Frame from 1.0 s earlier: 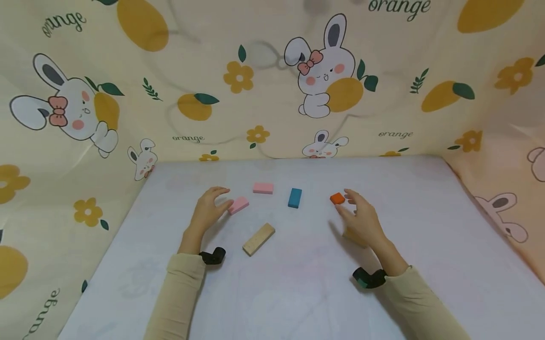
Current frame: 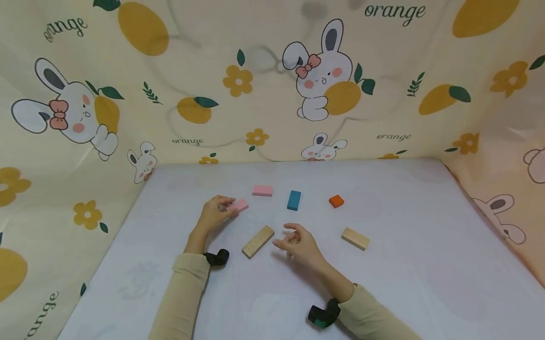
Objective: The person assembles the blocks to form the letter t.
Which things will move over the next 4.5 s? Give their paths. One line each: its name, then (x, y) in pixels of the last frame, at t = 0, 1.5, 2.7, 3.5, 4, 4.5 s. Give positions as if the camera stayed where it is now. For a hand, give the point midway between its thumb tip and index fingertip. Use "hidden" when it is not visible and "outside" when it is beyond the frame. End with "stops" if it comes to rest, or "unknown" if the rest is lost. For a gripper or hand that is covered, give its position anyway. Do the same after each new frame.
long plain wooden block: (258, 241) (257, 241) (264, 243) (278, 247) (288, 244) (297, 241)
right hand: (287, 233) (267, 241) (274, 243) (288, 246) (298, 243) (305, 241)

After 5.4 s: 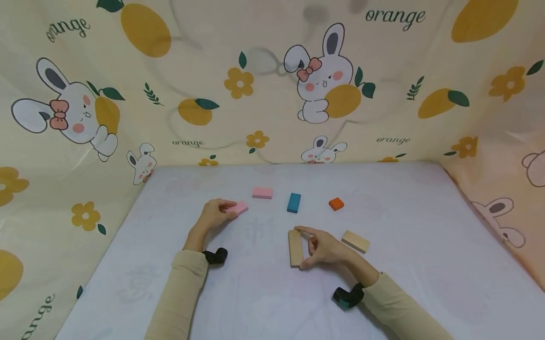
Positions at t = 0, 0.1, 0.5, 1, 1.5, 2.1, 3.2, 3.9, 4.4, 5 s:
pink block: (237, 209) (237, 209) (237, 209) (237, 209) (237, 209) (244, 213) (253, 215) (262, 214) (267, 214) (272, 217)
left hand: (243, 209) (244, 209) (244, 209) (243, 210) (244, 210) (251, 213) (260, 216) (269, 215) (275, 215) (280, 217)

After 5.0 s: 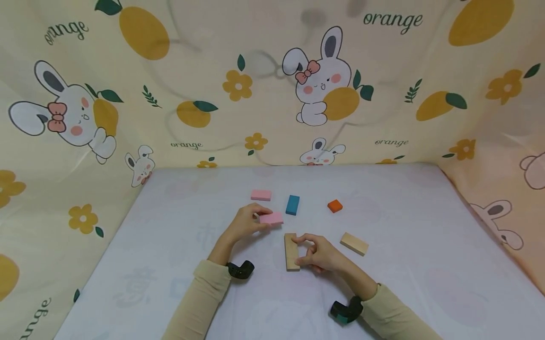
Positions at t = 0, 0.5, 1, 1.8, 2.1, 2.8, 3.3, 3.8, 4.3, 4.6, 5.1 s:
pink block: (271, 219) (275, 223) (277, 227) stops
left hand: (279, 219) (283, 223) (285, 226) (287, 229) (288, 229) (285, 227) (289, 231) (295, 242) (298, 251) stops
right hand: (301, 251) (301, 251) (302, 251) (302, 251) (302, 251) (302, 247) (307, 238) (307, 231) (307, 224) (306, 220) (305, 211)

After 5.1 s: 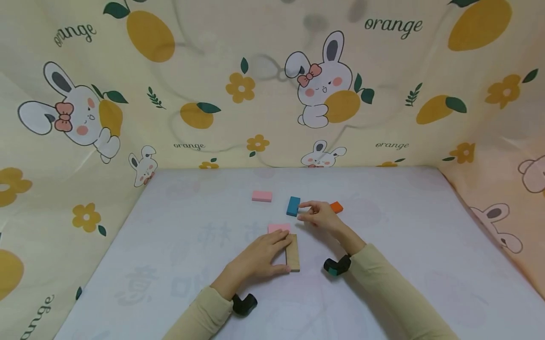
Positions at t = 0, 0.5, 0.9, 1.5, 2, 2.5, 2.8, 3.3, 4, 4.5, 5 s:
blue block: (293, 206) (293, 206) (293, 206) (293, 206) (295, 208) (294, 209) (294, 210) (294, 210) (296, 212) (301, 216) (302, 222)
right hand: (306, 212) (305, 205) (305, 204) (304, 206) (306, 211) (307, 209) (307, 206) (307, 209) (308, 211) (313, 216) (315, 221)

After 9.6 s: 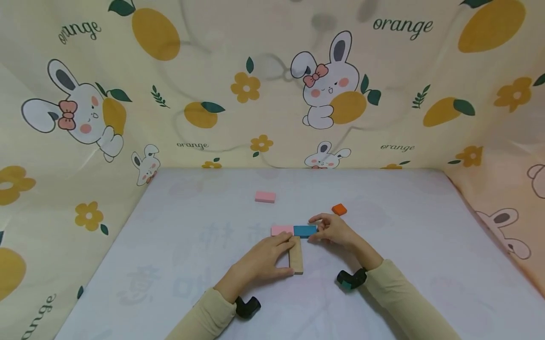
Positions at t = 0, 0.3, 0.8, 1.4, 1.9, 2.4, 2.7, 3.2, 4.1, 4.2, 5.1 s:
right hand: (317, 230) (315, 225) (310, 217) (302, 211) (297, 207) (292, 205) (290, 204) (285, 199) stops

